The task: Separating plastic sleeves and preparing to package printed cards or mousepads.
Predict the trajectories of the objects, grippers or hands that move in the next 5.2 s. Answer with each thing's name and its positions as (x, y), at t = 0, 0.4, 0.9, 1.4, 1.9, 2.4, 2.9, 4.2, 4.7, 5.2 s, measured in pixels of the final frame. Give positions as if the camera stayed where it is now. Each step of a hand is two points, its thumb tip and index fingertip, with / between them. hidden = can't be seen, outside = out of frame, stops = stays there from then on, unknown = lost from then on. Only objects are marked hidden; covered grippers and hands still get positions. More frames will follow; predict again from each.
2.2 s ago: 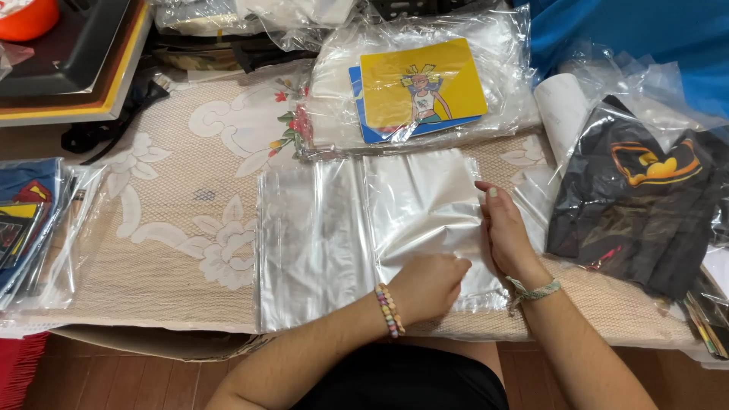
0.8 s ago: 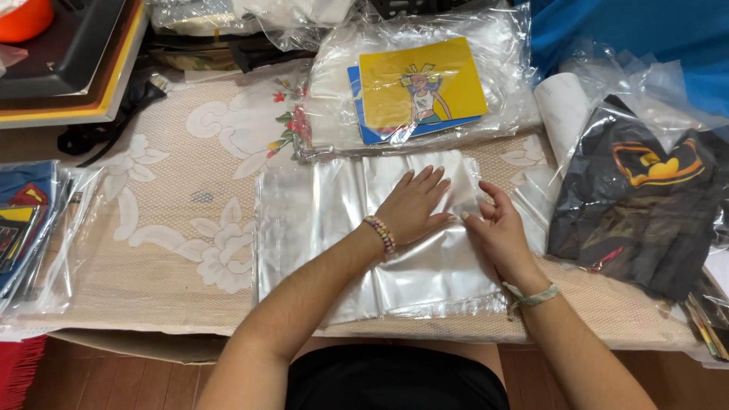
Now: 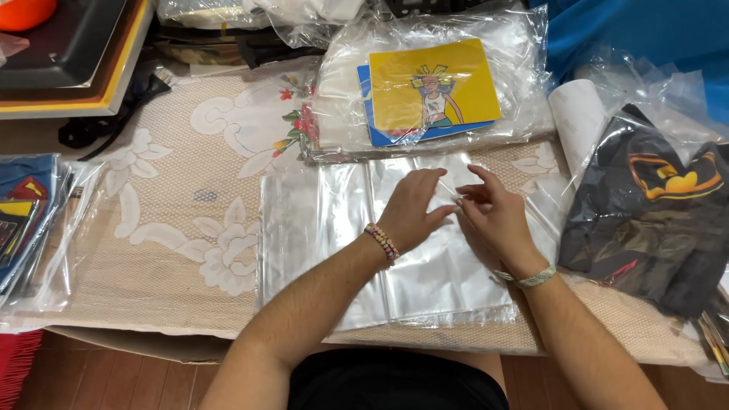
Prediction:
left hand: (457, 207)/(445, 170) (431, 184)/(421, 156) (287, 168)/(288, 151) (287, 173)/(279, 151) (396, 170)/(380, 170) (312, 175)/(316, 160) (324, 163)/(322, 148) (307, 172)/(309, 177) (366, 156)/(377, 191) (337, 188)/(339, 180)
right hand: (460, 203)/(468, 165) (448, 222)/(444, 184) (448, 199)/(473, 154) (454, 198)/(471, 162) (427, 232)/(418, 199) (455, 203)/(472, 163) (451, 203)/(461, 166) (471, 188)/(471, 171) (446, 219)/(439, 187) (452, 201)/(460, 167)

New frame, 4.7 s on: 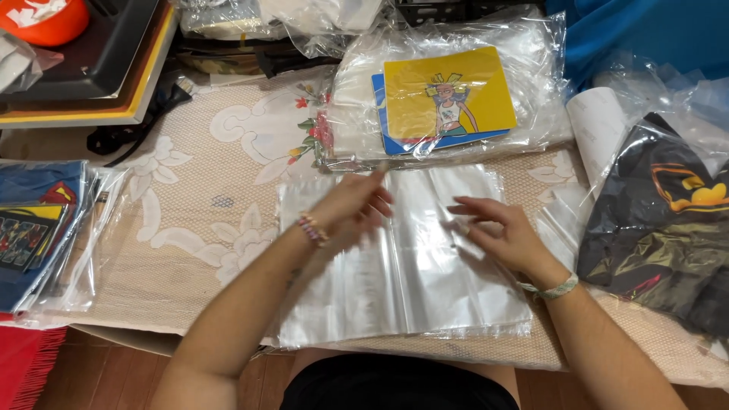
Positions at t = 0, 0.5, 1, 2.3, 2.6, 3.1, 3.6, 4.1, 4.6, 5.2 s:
left hand: (380, 168)/(390, 201) (350, 198)/(353, 190) (354, 198)/(357, 175) (312, 174)/(314, 160) (424, 213)/(424, 211) (421, 214)/(421, 216) (419, 199)/(405, 210) (326, 187)/(323, 192) (403, 157)/(405, 210) (289, 183)/(281, 178)
right hand: (460, 231)/(453, 199) (466, 213)/(474, 178) (460, 218)/(483, 174) (465, 226)/(480, 177) (468, 223)/(469, 184) (447, 259)/(437, 236) (456, 248)/(457, 188) (472, 215)/(476, 182) (457, 254)/(434, 211) (459, 227)/(480, 175)

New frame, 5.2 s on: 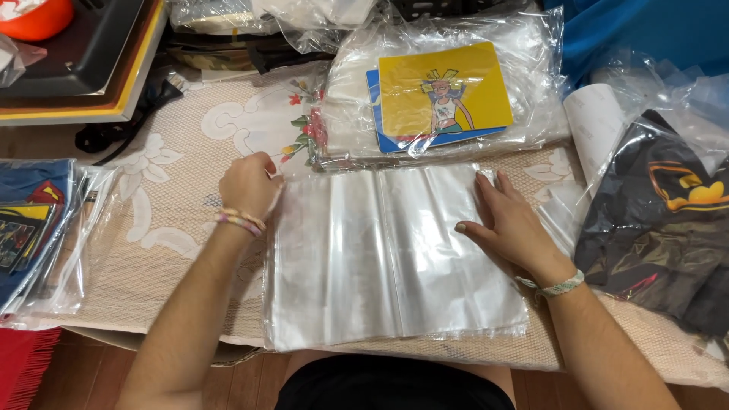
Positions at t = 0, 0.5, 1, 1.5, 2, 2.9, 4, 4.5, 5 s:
left hand: (283, 180)/(275, 175) (406, 269)/(407, 245) (410, 253)/(409, 224) (404, 212)/(396, 197) (415, 193)/(403, 182) (416, 176)/(417, 201) (377, 188)/(373, 195) (387, 171)/(386, 201) (427, 210)/(423, 198)
right hand: (455, 226)/(477, 173) (459, 226)/(475, 177) (454, 252)/(443, 198) (440, 262)/(430, 210) (458, 224)/(464, 178) (469, 212)/(462, 183) (477, 199)/(479, 181) (466, 212)/(462, 194) (454, 231)/(454, 218)

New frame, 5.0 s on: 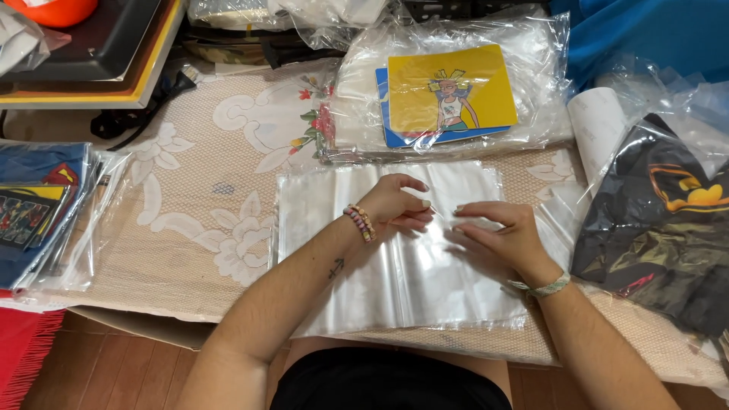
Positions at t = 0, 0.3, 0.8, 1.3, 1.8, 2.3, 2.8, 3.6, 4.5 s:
left hand: (431, 205)/(427, 194) (387, 194)/(382, 180) (359, 203)/(365, 178) (401, 218)/(404, 207) (414, 202)/(414, 199) (404, 186)/(400, 190) (297, 186)/(293, 173) (418, 210)/(416, 206) (394, 278)/(385, 258)
right hand: (457, 226)/(457, 213) (475, 205)/(477, 181) (454, 229)/(475, 172) (459, 234)/(456, 187) (452, 247)/(443, 209) (480, 207)/(478, 175) (477, 206)/(481, 179) (455, 234)/(448, 212) (454, 227)/(467, 182)

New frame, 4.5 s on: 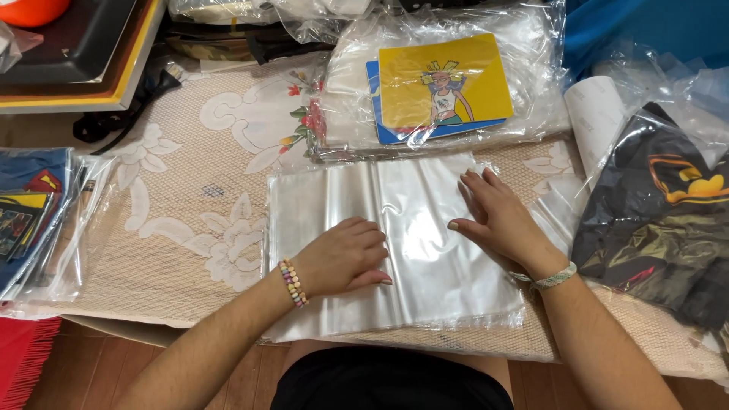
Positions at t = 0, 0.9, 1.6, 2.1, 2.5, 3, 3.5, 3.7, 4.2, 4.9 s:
small clear plastic bag: (428, 95) (428, 95) (428, 95) (428, 95) (428, 95) (428, 95) (428, 95) (422, 93) (390, 93) (261, 105)
left hand: (389, 279)/(379, 257) (375, 195)/(370, 171) (382, 218)/(374, 172) (377, 253)/(401, 237) (359, 268)/(379, 230) (346, 266)/(362, 218) (319, 223)/(314, 197) (314, 216)/(310, 196) (305, 202)/(291, 169) (233, 107)/(231, 103)
right hand: (449, 224)/(461, 177) (450, 224)/(461, 180) (456, 224)/(471, 178) (456, 223)/(470, 179) (456, 223)/(471, 179) (473, 209)/(482, 175) (481, 134)/(500, 111) (425, 112)/(459, 66) (433, 74)/(418, 69) (418, 132)/(424, 89)

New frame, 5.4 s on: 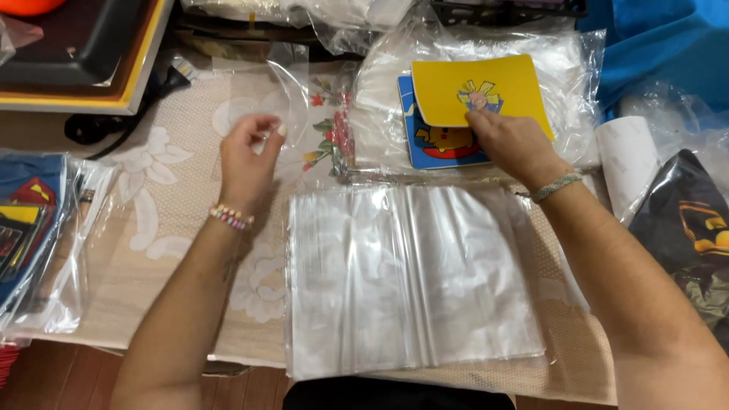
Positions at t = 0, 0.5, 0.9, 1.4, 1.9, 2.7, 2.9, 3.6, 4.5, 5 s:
yellow cartoon mousepad: (481, 100) (346, 318) (357, 260) (354, 269) (612, 172) (547, 173) (555, 184) (472, 179) (496, 188) (540, 173)
left hand: (288, 134)/(283, 124) (288, 262)/(315, 256) (307, 248)/(304, 223) (304, 255)/(305, 227) (337, 250)/(316, 199) (317, 232)/(316, 220) (314, 216)/(317, 193) (327, 306)/(312, 259) (298, 233)/(288, 223) (407, 213)/(371, 175)
right hand: (479, 130)/(468, 117) (403, 345)/(397, 347) (422, 251)/(400, 262) (397, 298)/(394, 271) (563, 198)/(553, 174) (539, 202)/(532, 184) (542, 203)/(535, 189) (507, 197)/(503, 182) (544, 188)/(531, 169) (597, 190)/(555, 165)

